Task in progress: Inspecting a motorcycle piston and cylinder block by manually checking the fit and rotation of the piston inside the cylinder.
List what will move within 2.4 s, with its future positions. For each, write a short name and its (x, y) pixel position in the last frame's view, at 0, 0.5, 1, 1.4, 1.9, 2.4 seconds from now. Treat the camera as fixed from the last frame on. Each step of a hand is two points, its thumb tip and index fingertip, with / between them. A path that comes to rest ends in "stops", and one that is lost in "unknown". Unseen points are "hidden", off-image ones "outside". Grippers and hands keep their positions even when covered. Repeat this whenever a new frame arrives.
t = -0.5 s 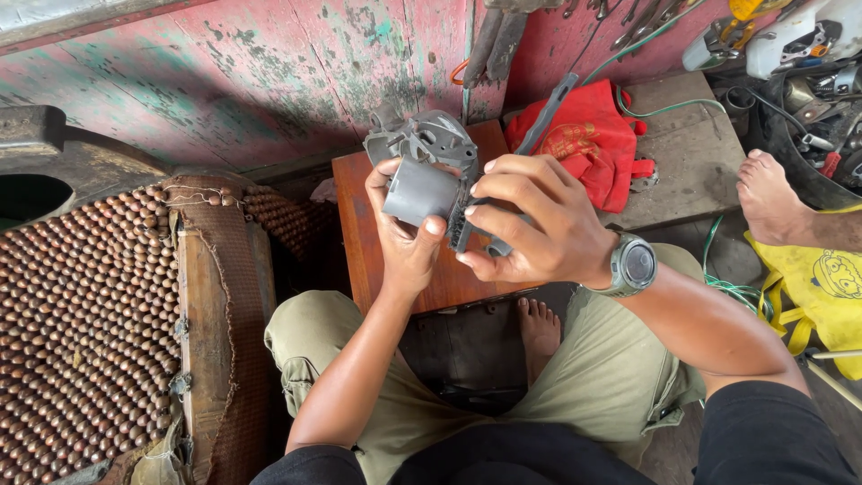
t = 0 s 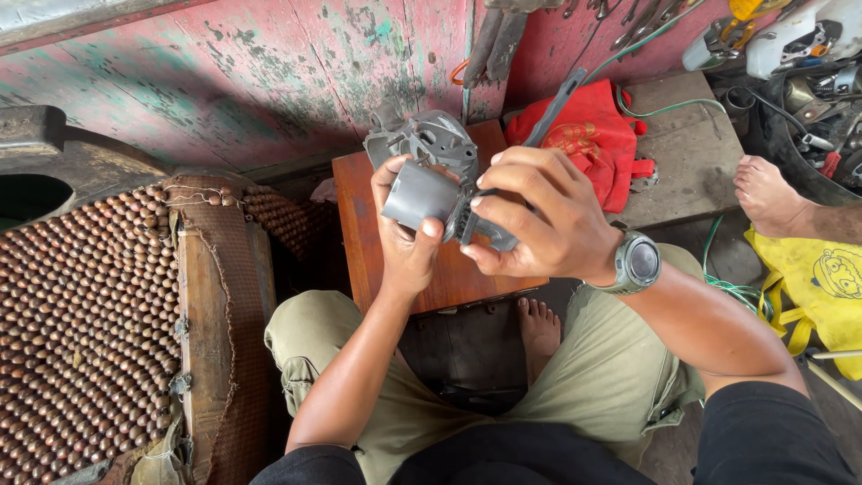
right hand: (466, 244)/(474, 207) (468, 230)/(478, 192) (467, 234)/(476, 197) (469, 231)/(477, 192) (472, 226)/(480, 186) (470, 231)/(480, 194)

